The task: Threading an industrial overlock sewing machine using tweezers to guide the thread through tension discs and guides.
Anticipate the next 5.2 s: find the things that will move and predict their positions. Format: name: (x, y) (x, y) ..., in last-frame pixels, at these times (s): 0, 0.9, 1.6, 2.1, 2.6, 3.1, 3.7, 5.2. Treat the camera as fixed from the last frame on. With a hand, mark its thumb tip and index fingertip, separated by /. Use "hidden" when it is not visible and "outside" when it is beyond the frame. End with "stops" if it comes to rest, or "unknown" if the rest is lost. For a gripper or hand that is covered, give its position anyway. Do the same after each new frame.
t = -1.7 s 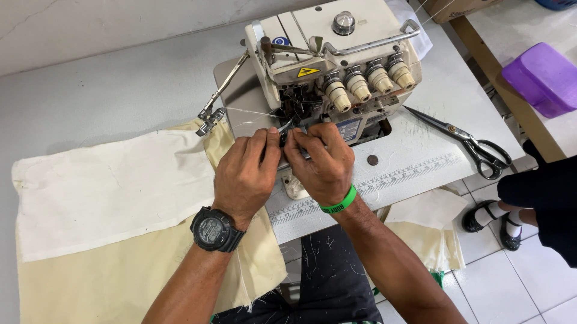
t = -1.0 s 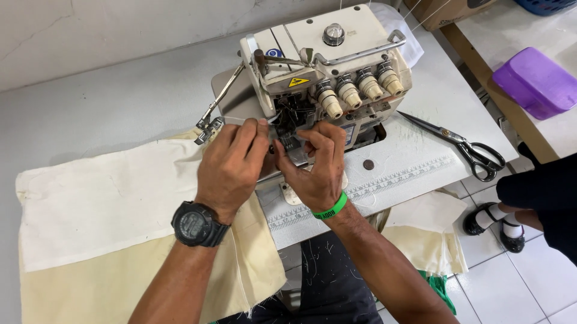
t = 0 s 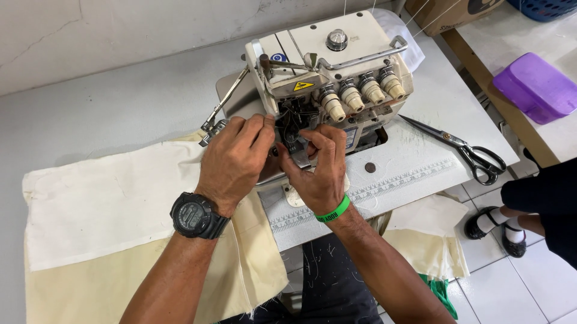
metal tweezers: (279, 117) (279, 117) (277, 117) (278, 117) (277, 118) (278, 121) (273, 117) (260, 146)
left hand: (270, 128)/(269, 121) (266, 128)/(271, 118) (264, 130)/(269, 122) (265, 129)/(269, 122) (265, 130)/(269, 122) (267, 132)/(269, 126) (262, 127)/(266, 118) (263, 149)/(257, 140)
right hand: (284, 141)/(305, 130) (283, 142)/(305, 130) (287, 128)/(292, 124) (287, 127)/(290, 127) (282, 125)/(285, 122) stops

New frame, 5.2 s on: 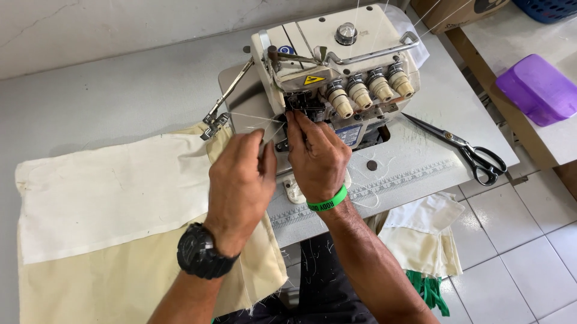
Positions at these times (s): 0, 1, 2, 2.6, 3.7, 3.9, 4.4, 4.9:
metal tweezers: (268, 140) (284, 144) hidden hidden (271, 147) (285, 132) (286, 150) (261, 152)
white sewing thread: (290, 111) (291, 112) (291, 110) (296, 126) (299, 141) (304, 136) (302, 138) (299, 146)
left hand: (270, 143)/(265, 134) (288, 153)/(277, 141) (285, 131)/(285, 128) (281, 149)/(282, 148) (291, 142)/(286, 140) (304, 136)/(307, 133) (280, 149)/(282, 137) (249, 170)/(258, 140)
right hand: (292, 117)/(293, 113) (293, 115)/(295, 114) (293, 113)/(292, 114) (286, 127)/(308, 124) (303, 154)/(300, 161) (301, 150)/(299, 154) (310, 156)/(305, 155) (304, 169)/(300, 165)

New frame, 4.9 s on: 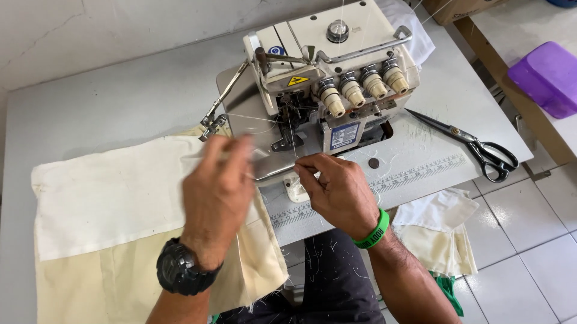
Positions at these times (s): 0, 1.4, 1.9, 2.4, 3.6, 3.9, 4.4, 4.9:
metal tweezers: (256, 151) (272, 162) (264, 162) (294, 189) (312, 251) (308, 256) (303, 254) (279, 195)
black tailor's scissors: (463, 136) (463, 136) (463, 136) (463, 136) (458, 162) (381, 217) (377, 215) (434, 140)
white sewing thread: (293, 144) (278, 136) (277, 133) (287, 139) (304, 173) (303, 180) (303, 178) (296, 151)
left hand: (244, 168)/(252, 139) (283, 162)/(278, 161) (278, 160)/(281, 159) (280, 171)/(291, 177) (319, 236)/(317, 229) (318, 238)/(318, 228) (306, 241)/(307, 232) (291, 188)/(288, 175)
right hand: (298, 166)/(295, 163) (398, 82)/(386, 75) (398, 69)/(387, 57) (392, 65)/(391, 78) (444, 119)/(446, 118) (346, 205)/(349, 193) (327, 213)/(326, 209) (415, 147)/(395, 137)

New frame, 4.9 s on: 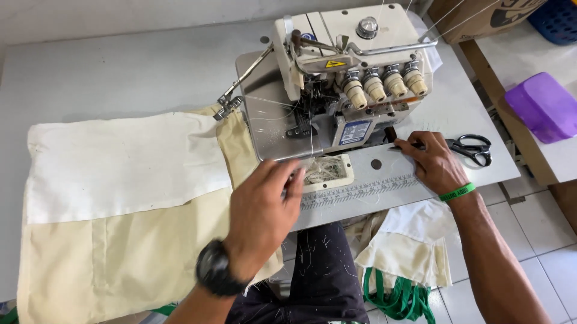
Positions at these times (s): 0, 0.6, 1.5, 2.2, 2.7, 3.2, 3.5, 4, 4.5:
metal tweezers: (290, 180) (310, 174) hidden (259, 135) (282, 129) (302, 124) (301, 131) (302, 133) (293, 129)
white sewing thread: (312, 140) (311, 113) (323, 119) (324, 115) (323, 117) (320, 120) (322, 121) (321, 122) (322, 118)
left hand: (303, 174)/(301, 162) (320, 164)/(317, 164) (244, 133)/(261, 115) (258, 141)/(252, 122) (274, 144)/(275, 128) (283, 137)/(293, 118) (284, 140)/(292, 128) (287, 137)/(295, 130) (279, 132)/(283, 126)
right hand: (415, 154)/(398, 143) (326, 144)/(304, 141) (335, 149)/(314, 147) (314, 137)/(307, 131) (314, 134)/(314, 131) (318, 133)/(315, 135) (320, 133)/(317, 136) (320, 132)/(316, 135) (311, 140)/(322, 133)

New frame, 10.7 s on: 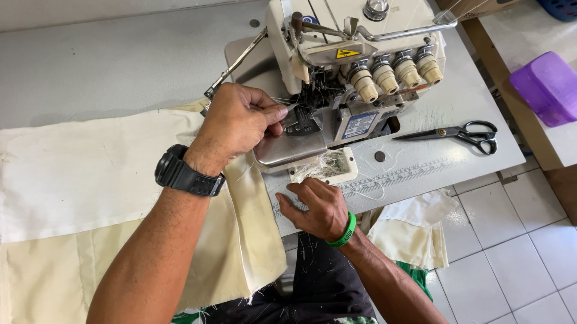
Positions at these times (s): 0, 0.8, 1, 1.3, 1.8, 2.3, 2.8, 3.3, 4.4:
metal tweezers: (288, 108) (289, 110) (291, 109) (292, 112) (291, 107) (287, 107) (287, 116) (286, 125) (251, 113)
white sewing thread: (302, 106) (301, 105) (302, 106) (304, 109) (297, 104) (294, 102) (274, 108) (300, 106) (271, 106)
left hand: (284, 112)/(283, 121) (283, 112)/(284, 125) (284, 113)/(285, 129) (282, 118)/(281, 130) (286, 113)/(286, 123) (281, 111)/(283, 123) (236, 108)/(224, 107) (281, 123)/(287, 109) (236, 115)/(216, 85)
right hand: (282, 195)/(287, 189) (281, 194)/(286, 188) (281, 194)/(287, 188) (281, 193)/(286, 188) (281, 193)/(287, 188) (281, 193)/(286, 188) (336, 154)/(333, 152) (321, 117)/(317, 114) (346, 144)/(341, 154)

